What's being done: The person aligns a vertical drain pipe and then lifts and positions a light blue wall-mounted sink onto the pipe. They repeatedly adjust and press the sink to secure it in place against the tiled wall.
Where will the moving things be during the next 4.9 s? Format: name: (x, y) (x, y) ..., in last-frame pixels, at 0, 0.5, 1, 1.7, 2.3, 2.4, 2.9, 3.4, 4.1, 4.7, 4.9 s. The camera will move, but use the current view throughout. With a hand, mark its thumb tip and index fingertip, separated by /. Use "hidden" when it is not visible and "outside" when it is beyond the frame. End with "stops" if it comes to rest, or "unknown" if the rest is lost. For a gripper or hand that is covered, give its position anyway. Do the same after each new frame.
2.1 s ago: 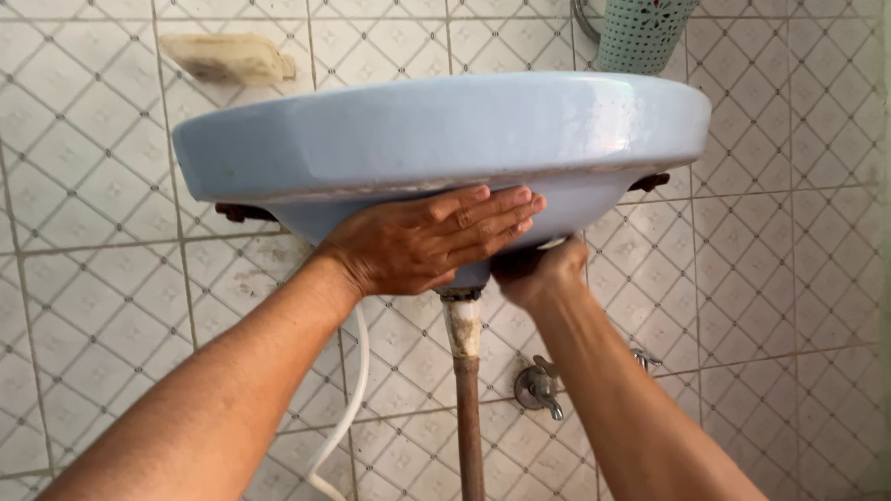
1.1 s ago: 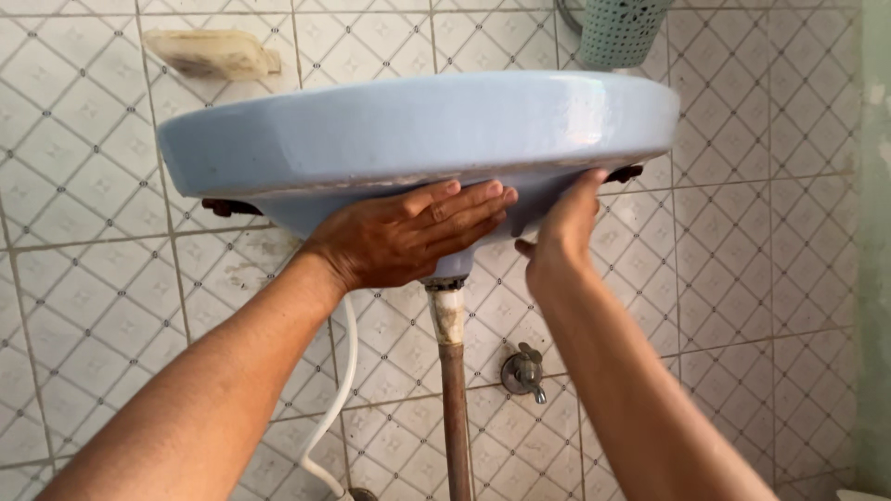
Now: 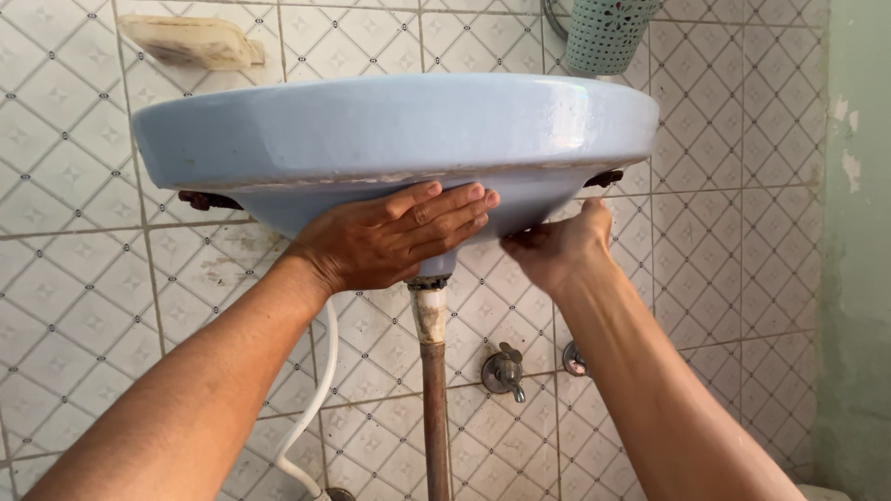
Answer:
left hand: (442, 239)/(487, 209) (437, 240)/(487, 213) (443, 238)/(488, 208) (406, 229)/(485, 212) (407, 257)/(479, 215) (401, 261)/(470, 210) (459, 206)/(451, 93) (443, 91)/(412, 70) (196, 57)/(91, 74) (95, 107)/(160, 136) (106, 108)/(131, 131)
right hand: (600, 199)/(530, 220) (575, 209)/(526, 231) (557, 206)/(484, 227) (621, 157)/(573, 180) (474, 192)/(568, 100) (479, 202)/(565, 105) (468, 128)/(496, 51) (464, 107)/(484, 80) (474, 75)/(495, 81) (475, 79)/(495, 76) (468, 77)/(492, 78)

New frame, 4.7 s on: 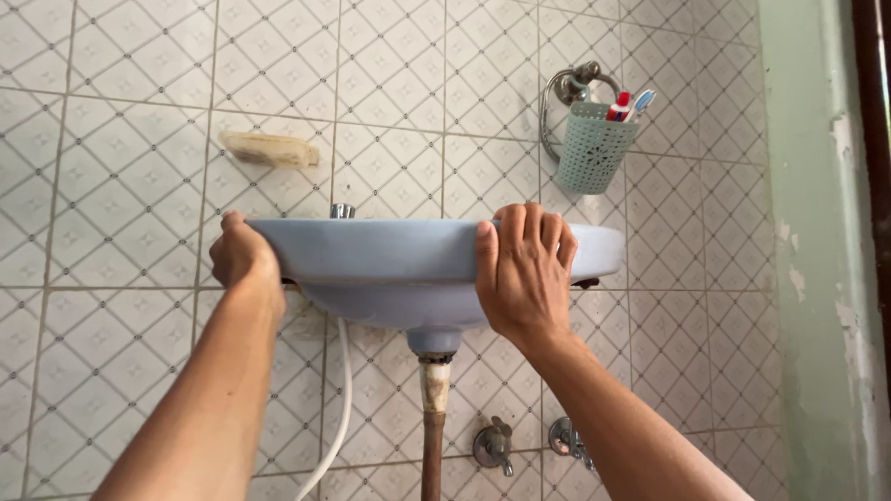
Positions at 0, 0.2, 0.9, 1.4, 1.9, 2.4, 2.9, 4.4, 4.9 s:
left hand: (227, 217)/(255, 233) (239, 221)/(239, 230) (475, 225)/(466, 190) (483, 231)/(481, 199) (497, 242)/(500, 208) (493, 235)/(494, 194) (492, 237)/(493, 199) (444, 260)/(400, 210) (433, 311)/(438, 255)
right hand: (486, 230)/(497, 223) (482, 229)/(495, 224) (483, 234)/(494, 219) (569, 210)/(596, 212) (601, 215)/(591, 232) (519, 217)/(561, 194) (600, 220)/(611, 237) (514, 242)/(521, 212) (540, 232)/(511, 218)

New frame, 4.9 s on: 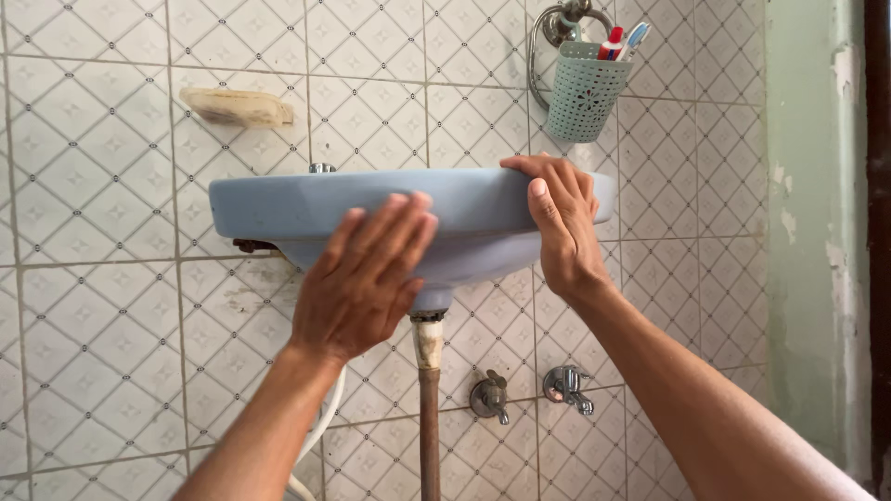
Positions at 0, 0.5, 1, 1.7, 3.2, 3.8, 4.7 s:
light blue ceramic sink: (412, 223) (400, 230) (398, 218) (394, 221) (375, 217) (385, 219) (408, 216)
left hand: (422, 274)/(424, 213) (512, 254)/(518, 197) (536, 209)/(511, 141) (516, 240)/(544, 177) (520, 268)/(564, 207) (493, 268)/(480, 197) (258, 157)/(192, 174)
right hand: (537, 181)/(504, 167) (565, 165)/(533, 134) (549, 173)/(541, 131) (576, 166)/(552, 145) (589, 139)/(546, 161) (535, 169)/(548, 147) (423, 182)/(446, 155)

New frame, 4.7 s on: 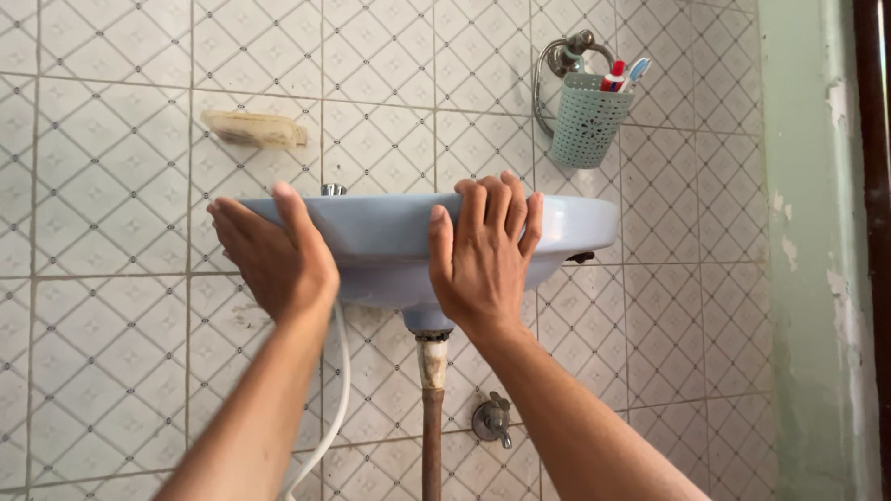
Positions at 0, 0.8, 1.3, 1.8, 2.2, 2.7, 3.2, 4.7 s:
left hand: (281, 188)/(217, 201) (276, 191)/(213, 203) (251, 217)/(215, 236) (215, 191)/(236, 202) (305, 233)/(231, 220) (396, 201)/(365, 179) (404, 243)/(390, 185) (407, 221)/(383, 190)
right hand: (437, 213)/(459, 188) (435, 220)/(455, 192) (433, 223)/(455, 190) (439, 222)/(460, 191) (436, 222)/(458, 192) (431, 226)/(454, 190) (543, 208)/(550, 182) (454, 200)/(459, 210)

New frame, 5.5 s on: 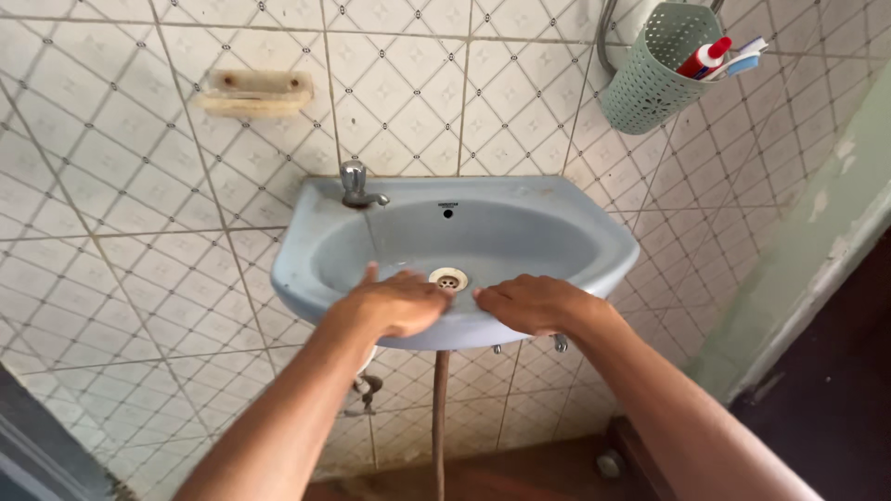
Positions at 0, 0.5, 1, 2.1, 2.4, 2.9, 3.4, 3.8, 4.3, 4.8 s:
light blue ceramic sink: (452, 257) (472, 252) (466, 269) (405, 336) (401, 329) (397, 328) (395, 327) (385, 327) (400, 347) (396, 351)
left hand: (443, 296)/(445, 294) (462, 288)/(457, 302) (462, 320)/(447, 324) (314, 391)/(299, 371) (240, 363)/(199, 347) (228, 354)/(211, 345) (218, 357)/(207, 356) (265, 396)/(283, 439) (350, 415)/(403, 480) (383, 421)/(396, 477)
right hand: (480, 292)/(495, 306) (488, 293)/(492, 307) (513, 309)/(527, 320) (364, 411)/(377, 377) (274, 429)/(285, 386) (274, 429)/(283, 385) (277, 433)/(261, 383) (378, 449)/(368, 389) (495, 383)/(528, 405) (552, 336)/(557, 358)

